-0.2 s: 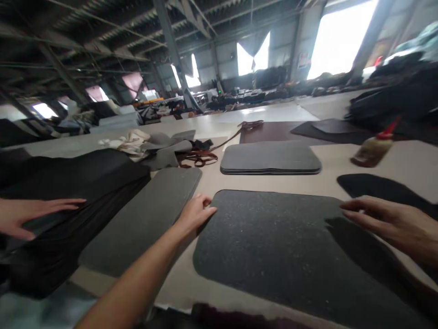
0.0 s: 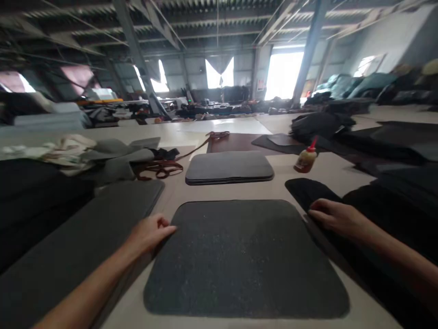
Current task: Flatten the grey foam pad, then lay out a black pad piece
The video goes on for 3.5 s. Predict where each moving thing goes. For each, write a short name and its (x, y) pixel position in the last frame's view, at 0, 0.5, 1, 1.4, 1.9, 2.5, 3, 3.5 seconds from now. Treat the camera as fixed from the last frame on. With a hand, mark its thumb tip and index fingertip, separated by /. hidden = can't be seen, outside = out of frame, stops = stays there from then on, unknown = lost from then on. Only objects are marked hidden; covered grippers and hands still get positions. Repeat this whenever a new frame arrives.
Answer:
grey speckled foam pad: (241, 245) (238, 247) (238, 245) (243, 245) (241, 247) (246, 237) (251, 242) (248, 246)
left hand: (176, 227)/(168, 230) (174, 234)/(163, 239) (174, 233)/(163, 242) (173, 238)/(166, 245) (170, 241)/(166, 248) (168, 227)/(167, 227) (174, 227)/(173, 228) (172, 230)/(170, 232)
right hand: (309, 210)/(309, 214) (305, 228)/(310, 232) (307, 227)/(312, 233) (308, 228)/(315, 235) (307, 232)/(309, 241) (316, 214)/(316, 221) unknown

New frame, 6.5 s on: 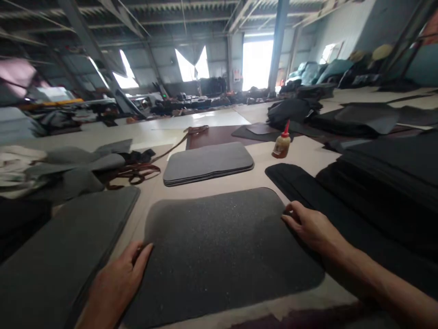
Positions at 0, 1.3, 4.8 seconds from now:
left hand: (147, 246)/(146, 247) (210, 294)/(218, 260) unknown
right hand: (284, 216)/(286, 215) (257, 279)/(240, 230) unknown

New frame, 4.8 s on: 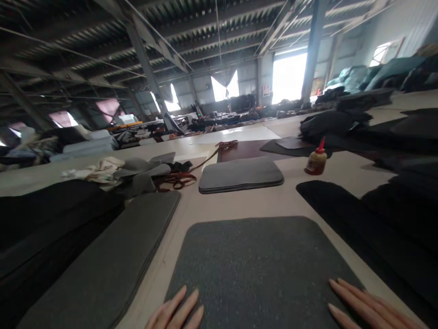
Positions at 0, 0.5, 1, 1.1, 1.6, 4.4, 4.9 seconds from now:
grey speckled foam pad: (257, 279) (257, 236) (239, 135) (240, 138) (244, 175) (241, 167) (241, 167)

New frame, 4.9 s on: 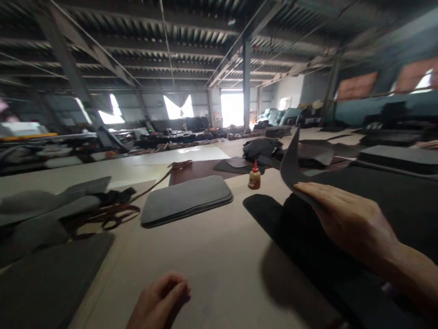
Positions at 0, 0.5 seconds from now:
black pad piece: (322, 187) (235, 273)
right hand: (310, 207)/(292, 191) (236, 323)/(222, 294)

